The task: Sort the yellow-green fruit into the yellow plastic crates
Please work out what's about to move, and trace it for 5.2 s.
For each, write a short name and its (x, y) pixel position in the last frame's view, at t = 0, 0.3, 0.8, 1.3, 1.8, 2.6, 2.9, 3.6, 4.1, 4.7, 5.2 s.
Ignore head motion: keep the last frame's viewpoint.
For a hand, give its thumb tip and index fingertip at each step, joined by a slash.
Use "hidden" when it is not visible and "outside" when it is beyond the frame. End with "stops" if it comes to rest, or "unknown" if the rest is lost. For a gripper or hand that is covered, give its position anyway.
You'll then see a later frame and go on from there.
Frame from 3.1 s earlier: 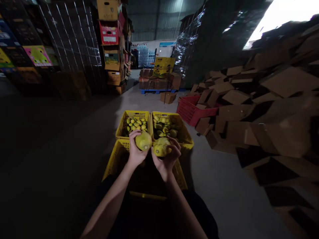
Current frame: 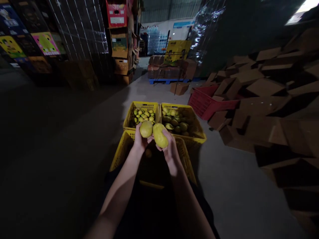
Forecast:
smooth oval yellow-green fruit: hidden (145, 129) (145, 127) (147, 125) (150, 129) (149, 137) (150, 134) (152, 133) (149, 128) (149, 133) (151, 134)
larger bumpy yellow-green fruit: (160, 135) (166, 134) (165, 136) (164, 135) (172, 130) (167, 141) (169, 139) (169, 139) (169, 136) (171, 143) (171, 142)
right hand: (164, 129)/(161, 132) (173, 130)/(165, 130) (172, 131)/(165, 130) (171, 129)/(164, 130) (163, 133)/(178, 128) (153, 152)/(168, 149) (158, 143)/(175, 142) (160, 144)/(172, 142) (169, 135)/(174, 131) (171, 139)/(167, 136) (174, 141)/(171, 136)

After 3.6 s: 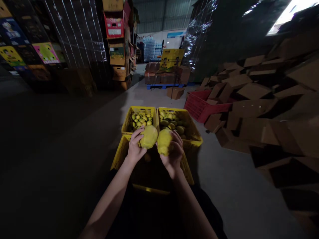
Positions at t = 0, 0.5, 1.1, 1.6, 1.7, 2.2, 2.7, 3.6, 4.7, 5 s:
larger bumpy yellow-green fruit: (165, 141) (164, 139) (168, 146) (168, 145) (169, 144) (168, 141) (171, 143) (180, 154) (171, 142) (172, 144)
left hand: (148, 143)/(143, 137) (147, 129)/(145, 130) (141, 134)/(151, 133) (143, 135)/(151, 134) (143, 133)/(151, 133) (142, 131)/(150, 128) (138, 135)/(145, 130) (143, 132)/(155, 132) (141, 129)/(150, 132) (153, 137)/(144, 130)
right hand: (157, 146)/(168, 144) (165, 137)/(169, 134) (167, 142)/(163, 139) (171, 144)/(167, 139) (175, 143)/(168, 138) (176, 137)/(168, 135) (178, 138)/(169, 139) (183, 146)/(177, 143) (177, 137)/(171, 137) (165, 147)/(175, 139)

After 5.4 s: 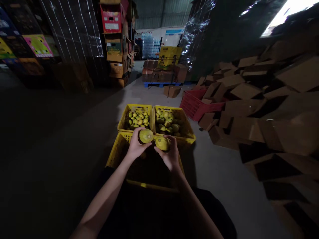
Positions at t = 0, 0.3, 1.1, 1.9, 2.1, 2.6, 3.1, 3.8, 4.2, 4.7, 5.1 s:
smooth oval yellow-green fruit: (146, 136) (146, 141) (140, 151) (145, 143) (142, 142) (142, 141) (141, 140) (140, 137) (142, 137) (142, 137) (140, 142)
larger bumpy yellow-green fruit: (162, 144) (161, 146) (154, 154) (158, 150) (159, 149) (155, 147) (154, 147) (155, 142) (158, 139) (155, 142) (152, 149)
left hand: (151, 142)/(144, 130) (151, 148)/(146, 135) (147, 158)/(139, 144) (141, 134)/(146, 140) (138, 135)/(144, 137) (137, 135)/(142, 137) (137, 134)/(144, 139) (140, 134)/(136, 130) (146, 143)/(138, 131) (137, 135)/(139, 133) (136, 134)/(141, 137)
right hand: (155, 146)/(165, 137) (155, 149)/(164, 140) (146, 158)/(156, 148) unknown

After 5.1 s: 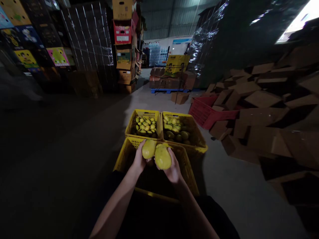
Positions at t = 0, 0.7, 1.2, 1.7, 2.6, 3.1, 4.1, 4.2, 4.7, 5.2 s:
smooth oval yellow-green fruit: (149, 149) (154, 153) (156, 153) (157, 153) (150, 152) (147, 157) (115, 154) (115, 155) (131, 160) (139, 157)
larger bumpy yellow-green fruit: (162, 157) (169, 154) (171, 155) (168, 157) (163, 160) (161, 167) (174, 162) (175, 161) (181, 163) (171, 164)
left hand: (145, 140)/(151, 143) (149, 144)/(158, 152) (152, 142)/(159, 153) (154, 143)/(160, 151) (144, 143)/(152, 149) (141, 147)/(149, 151) (111, 148)/(119, 147) (112, 148)/(119, 147) (128, 153)/(133, 151) (135, 153)/(139, 151)
right hand: (168, 147)/(161, 149) (172, 145)/(167, 150) (174, 146)/(169, 150) unknown

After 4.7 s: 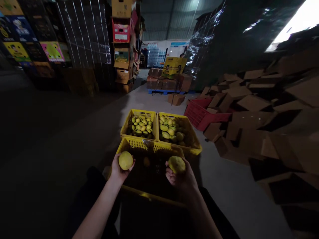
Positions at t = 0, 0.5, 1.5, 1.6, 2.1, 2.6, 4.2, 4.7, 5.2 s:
smooth oval yellow-green fruit: (126, 161) (134, 158) (131, 152) (133, 150) (149, 150) (148, 154) (145, 155) (145, 154) (147, 153)
larger bumpy yellow-green fruit: (176, 165) (166, 165) (163, 161) (162, 159) (166, 157) (166, 160) hidden (165, 162) (166, 162)
left hand: (123, 154)/(127, 152) (130, 154)/(134, 152) (132, 148)/(135, 149) (140, 152)/(135, 145) (154, 161)/(146, 144) (144, 153)/(145, 149) (141, 148)/(149, 150) (140, 148)/(149, 151) (147, 144)/(149, 147)
right hand: (178, 157)/(173, 160) (168, 156)/(165, 158) (161, 159)/(162, 154) (156, 162)/(164, 152) (159, 165)/(170, 151) (172, 157)/(164, 155) unknown

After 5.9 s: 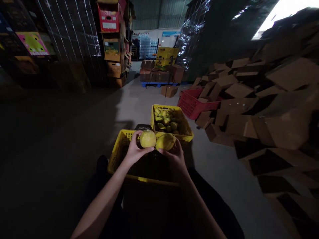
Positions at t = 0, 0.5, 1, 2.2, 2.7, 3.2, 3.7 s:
smooth oval yellow-green fruit: (148, 139) (143, 143) (143, 144) (143, 149) (141, 146) (143, 148) (143, 139)
larger bumpy yellow-green fruit: (165, 142) (158, 146) (158, 146) (157, 153) (158, 154) (165, 152) (166, 146)
left hand: (153, 149)/(144, 134) (140, 134)/(145, 135) (138, 138)/(145, 136) (139, 141)/(142, 142) (138, 141)/(144, 140) (140, 139)/(144, 137) (137, 134)/(143, 131)
right hand: (160, 149)/(168, 137) (163, 152)/(162, 145) (165, 148)/(162, 143) (158, 144)/(154, 144) (158, 144)/(153, 145) (166, 143)/(161, 144) (169, 144)/(165, 140)

